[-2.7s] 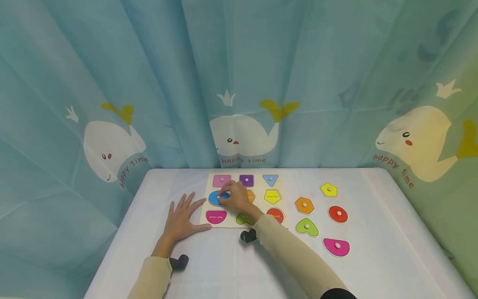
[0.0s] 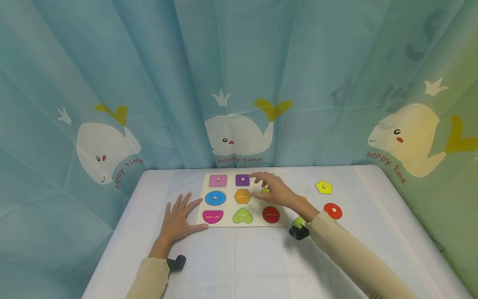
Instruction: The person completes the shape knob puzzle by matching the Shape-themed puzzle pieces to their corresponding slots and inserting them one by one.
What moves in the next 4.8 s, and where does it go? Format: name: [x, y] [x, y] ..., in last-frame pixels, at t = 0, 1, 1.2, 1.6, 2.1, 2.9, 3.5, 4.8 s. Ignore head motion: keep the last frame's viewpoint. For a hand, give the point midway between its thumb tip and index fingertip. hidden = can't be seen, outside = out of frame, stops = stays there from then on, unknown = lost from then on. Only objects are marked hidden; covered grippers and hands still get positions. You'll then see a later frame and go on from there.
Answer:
orange hexagon puzzle piece: [300, 203] [300, 203] [300, 203] [300, 202] [300, 202] [300, 202] [300, 201] [284, 181]
right hand: [251, 186] [298, 194] [299, 198] [299, 203] [300, 204] [300, 204] [300, 203] [284, 182]

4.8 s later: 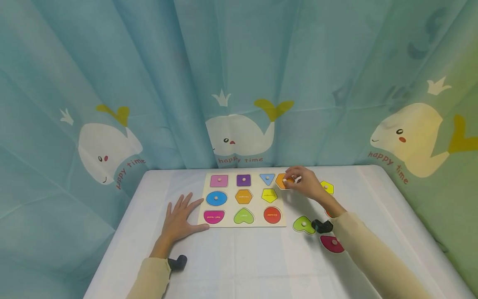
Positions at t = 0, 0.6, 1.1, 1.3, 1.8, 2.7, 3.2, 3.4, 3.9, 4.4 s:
orange hexagon puzzle piece: [285, 181] [268, 182] [255, 185] [251, 189] [245, 195] stops
right hand: [285, 182] [267, 183] [255, 187] [250, 190] [244, 196] [243, 197] [243, 198] [245, 195] [272, 183] [298, 182]

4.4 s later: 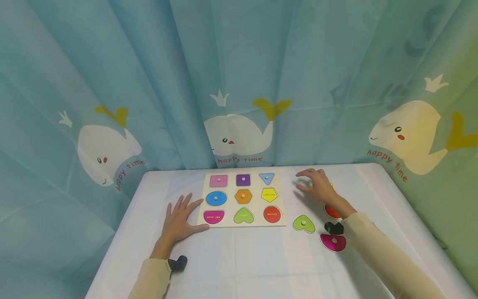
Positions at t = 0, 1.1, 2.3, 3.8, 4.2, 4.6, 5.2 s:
yellow pentagon puzzle piece: [330, 184] [324, 186] [325, 186] [289, 182] [277, 186] [271, 191] [269, 193]
right hand: [297, 181] [327, 185] [327, 187] [290, 183] [278, 187] [271, 192] [269, 194]

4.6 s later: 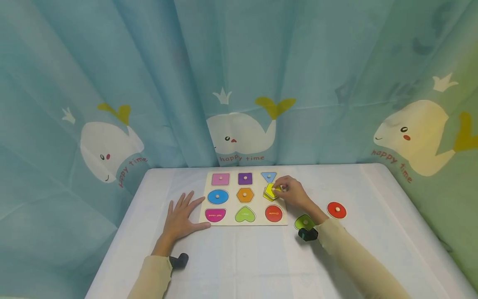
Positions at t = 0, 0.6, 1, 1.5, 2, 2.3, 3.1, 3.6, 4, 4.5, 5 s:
right hand: [273, 191] [271, 193] [271, 194] [271, 194] [270, 194] [270, 194] [276, 191] [294, 192] [311, 200] [326, 218] [334, 237]

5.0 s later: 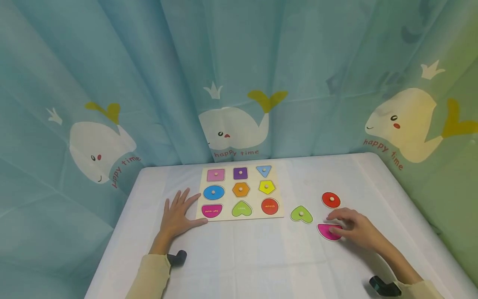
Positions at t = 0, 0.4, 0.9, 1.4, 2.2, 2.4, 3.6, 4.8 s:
magenta semicircle puzzle piece: [329, 232] [330, 232] [330, 231] [330, 232] [326, 210] [319, 201] [276, 182] [227, 193]
right hand: [329, 227] [329, 233] [330, 233] [331, 233] [329, 211] [321, 203] [276, 182] [226, 193]

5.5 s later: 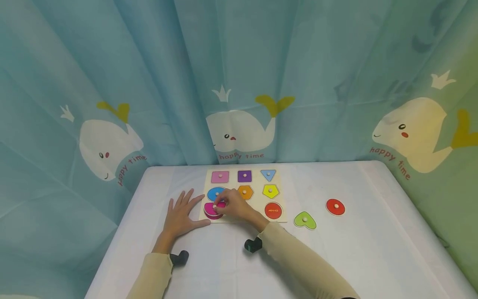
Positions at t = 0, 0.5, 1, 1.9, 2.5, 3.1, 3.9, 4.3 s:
right hand: [213, 208] [214, 212] [214, 212] [214, 212] [214, 210] [234, 206] [282, 208] [296, 213]

